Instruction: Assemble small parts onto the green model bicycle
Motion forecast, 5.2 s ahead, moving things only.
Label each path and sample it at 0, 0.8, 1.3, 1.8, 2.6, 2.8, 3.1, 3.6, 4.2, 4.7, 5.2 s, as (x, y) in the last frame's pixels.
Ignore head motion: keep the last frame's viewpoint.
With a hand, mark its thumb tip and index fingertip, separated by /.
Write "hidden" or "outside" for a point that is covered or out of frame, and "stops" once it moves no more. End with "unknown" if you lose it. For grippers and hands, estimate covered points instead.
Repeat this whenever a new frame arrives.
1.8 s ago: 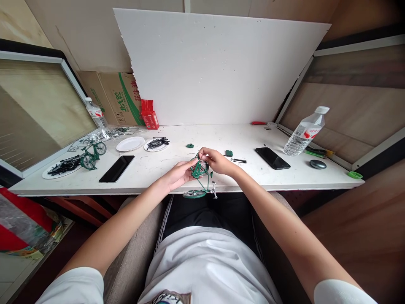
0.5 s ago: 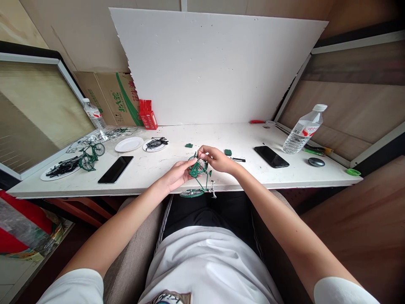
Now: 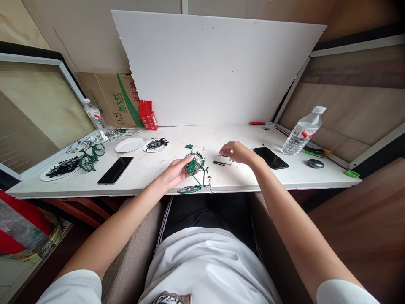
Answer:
small black screwdriver: (222, 155) (224, 156) (215, 138) (206, 148) (205, 152) (205, 152) (205, 152) (206, 151) (211, 153) (208, 160) (211, 161)
left hand: (194, 157)/(195, 160) (193, 156)/(194, 160) (195, 158)/(196, 160) (197, 159)/(200, 162) (199, 161)/(202, 163) (199, 162)/(202, 163) (200, 162)/(202, 164) (199, 161)/(202, 163) (188, 155)/(187, 156) (190, 156)/(191, 157) (195, 159)/(198, 161)
right hand: (220, 153)/(220, 155) (225, 154)/(223, 157) (217, 135)/(217, 137) (205, 146)/(206, 149) (202, 149)/(205, 152) (202, 150)/(205, 153) (202, 150)/(203, 154) (202, 149)/(204, 153) (205, 152)/(205, 153) (203, 163)/(201, 164) (198, 157)/(196, 159)

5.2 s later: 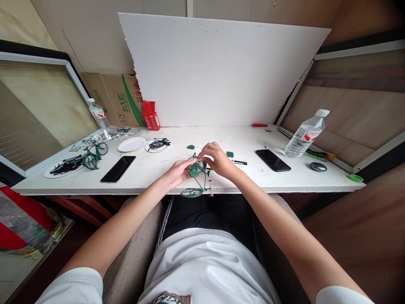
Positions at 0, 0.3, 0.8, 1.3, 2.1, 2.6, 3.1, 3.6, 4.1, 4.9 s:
green model bicycle: (197, 175) (198, 175) (194, 170) (196, 172) (197, 172) (200, 174) (201, 177) stops
left hand: (197, 160)/(199, 161) (197, 159)/(200, 162) (191, 156)/(191, 158) (192, 158)/(193, 159) (193, 158)/(194, 160) (197, 161)/(197, 162) (199, 163)/(201, 164) (201, 166)/(201, 166) (204, 168)/(203, 170) (199, 167)/(202, 165)
right hand: (200, 157)/(198, 159) (200, 157)/(199, 159) (214, 157)/(213, 160) (215, 160)/(215, 162) (216, 161)/(215, 163) (211, 151)/(210, 153) (199, 160)/(199, 162) (200, 162)/(199, 164) (202, 165)/(201, 166) (203, 161)/(203, 162)

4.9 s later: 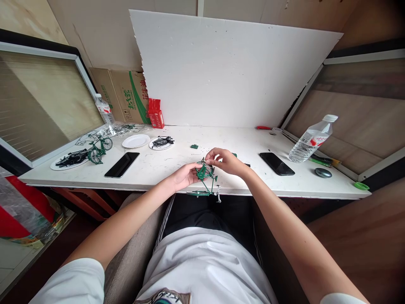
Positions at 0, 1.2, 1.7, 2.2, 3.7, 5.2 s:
left hand: (202, 166)/(205, 165) (204, 165)/(206, 166) (204, 164)/(206, 166) (198, 157)/(199, 160) (202, 162)/(205, 162) (204, 162)/(206, 164)
right hand: (206, 161)/(206, 162) (209, 162)/(206, 163) (207, 161)/(206, 162) (212, 162)/(212, 164) (211, 148)/(210, 150) (210, 149)/(209, 153)

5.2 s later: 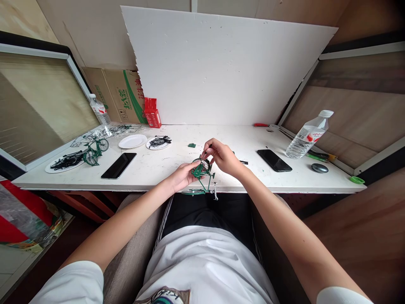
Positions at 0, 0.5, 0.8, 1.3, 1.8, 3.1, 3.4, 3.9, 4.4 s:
right hand: (207, 148)/(206, 152) (206, 147)/(206, 152) (206, 148)/(205, 152) (206, 152)/(204, 154) (206, 152)/(204, 154) (204, 151)/(200, 153) (209, 148)/(203, 149) (205, 162)/(202, 163) (205, 160)/(201, 161)

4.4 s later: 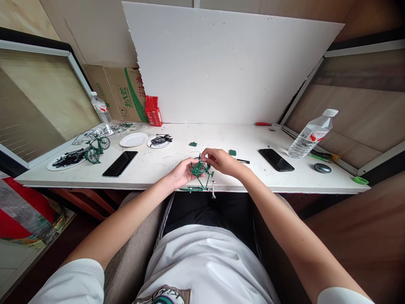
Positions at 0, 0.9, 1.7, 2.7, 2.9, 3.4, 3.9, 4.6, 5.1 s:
right hand: (206, 159)/(203, 160) (203, 158)/(202, 159) (204, 157)/(202, 159) (203, 158)/(202, 159) (202, 157)/(202, 159) (203, 156)/(202, 158) (203, 157)/(203, 159) (212, 146)/(204, 143) (211, 141)/(208, 141)

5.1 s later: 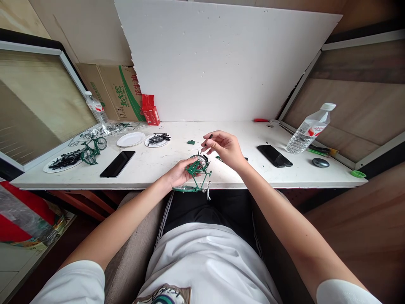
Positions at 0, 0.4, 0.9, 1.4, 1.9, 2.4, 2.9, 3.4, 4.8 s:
small black screwdriver: (206, 143) (204, 146) (203, 146) (203, 146) (202, 147) (205, 144) (202, 148) (202, 148) (214, 140)
right hand: (208, 138)/(205, 139) (202, 145)/(201, 146) (201, 146)/(201, 147) (201, 148)/(201, 148) (201, 148)/(201, 148) (204, 145)/(205, 145) (200, 150)/(200, 149) (200, 150)/(199, 150) (210, 138)/(206, 140)

